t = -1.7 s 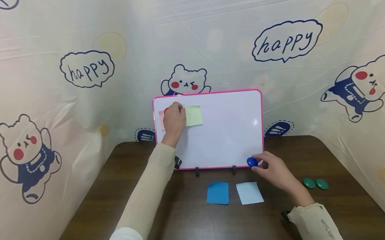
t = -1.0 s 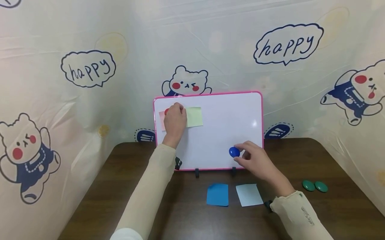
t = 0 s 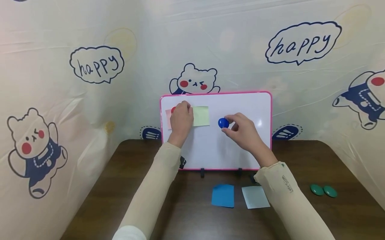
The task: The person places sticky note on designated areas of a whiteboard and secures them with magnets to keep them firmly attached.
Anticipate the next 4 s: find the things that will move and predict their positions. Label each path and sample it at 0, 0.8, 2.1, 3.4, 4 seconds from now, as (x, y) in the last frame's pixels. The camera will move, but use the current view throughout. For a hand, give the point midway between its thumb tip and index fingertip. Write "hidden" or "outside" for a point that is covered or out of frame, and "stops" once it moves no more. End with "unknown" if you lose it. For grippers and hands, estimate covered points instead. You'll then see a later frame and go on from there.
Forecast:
blue round magnet: (223, 123) (206, 111) (199, 108) stops
left hand: (186, 107) (186, 108) (186, 108) (189, 116) (196, 143)
right hand: (217, 125) (200, 112) (194, 109) (207, 114) (242, 141)

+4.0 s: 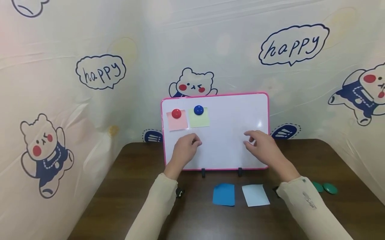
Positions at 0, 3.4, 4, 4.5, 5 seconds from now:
bright blue sticky note: (224, 195) (223, 172) (221, 170) (222, 166) (226, 160)
green round magnet: (318, 187) hidden (302, 181) stops
left hand: (196, 144) (210, 166) (207, 164) (207, 160) (210, 155)

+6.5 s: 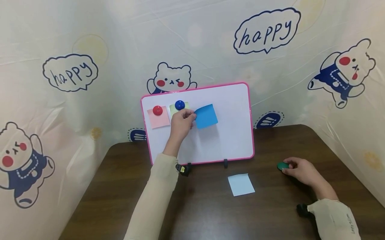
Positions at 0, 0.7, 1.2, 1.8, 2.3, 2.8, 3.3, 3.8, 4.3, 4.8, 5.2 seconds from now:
bright blue sticky note: (206, 117) (204, 113) (203, 112) stops
left hand: (189, 113) (188, 109) (187, 107) (186, 106) (186, 107) (186, 107) (186, 107) (186, 108) (188, 105) (189, 105) (190, 107)

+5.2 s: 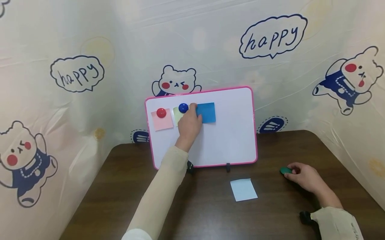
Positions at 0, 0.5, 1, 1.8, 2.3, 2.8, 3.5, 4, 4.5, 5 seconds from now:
green round magnet: (286, 171) (283, 168) (278, 162) (261, 150) (250, 140) (241, 133) (227, 122) (213, 113) (206, 110) (206, 106)
right hand: (282, 171) (279, 169) (273, 163) (257, 151) (246, 142) (236, 135) (221, 123) (208, 114) (200, 110) (200, 107)

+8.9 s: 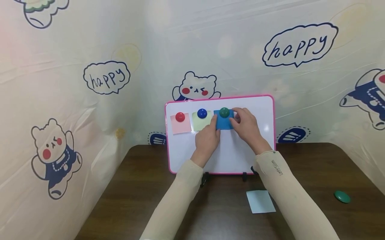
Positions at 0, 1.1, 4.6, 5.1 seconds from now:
pale blue sticky note: (260, 201) (260, 201) (259, 194) (260, 194)
green round magnet: (342, 197) (342, 197) (325, 187) (323, 186)
left hand: (213, 123) (218, 158) (243, 184) (244, 183)
right hand: (226, 114) (279, 151) (322, 188) (318, 186)

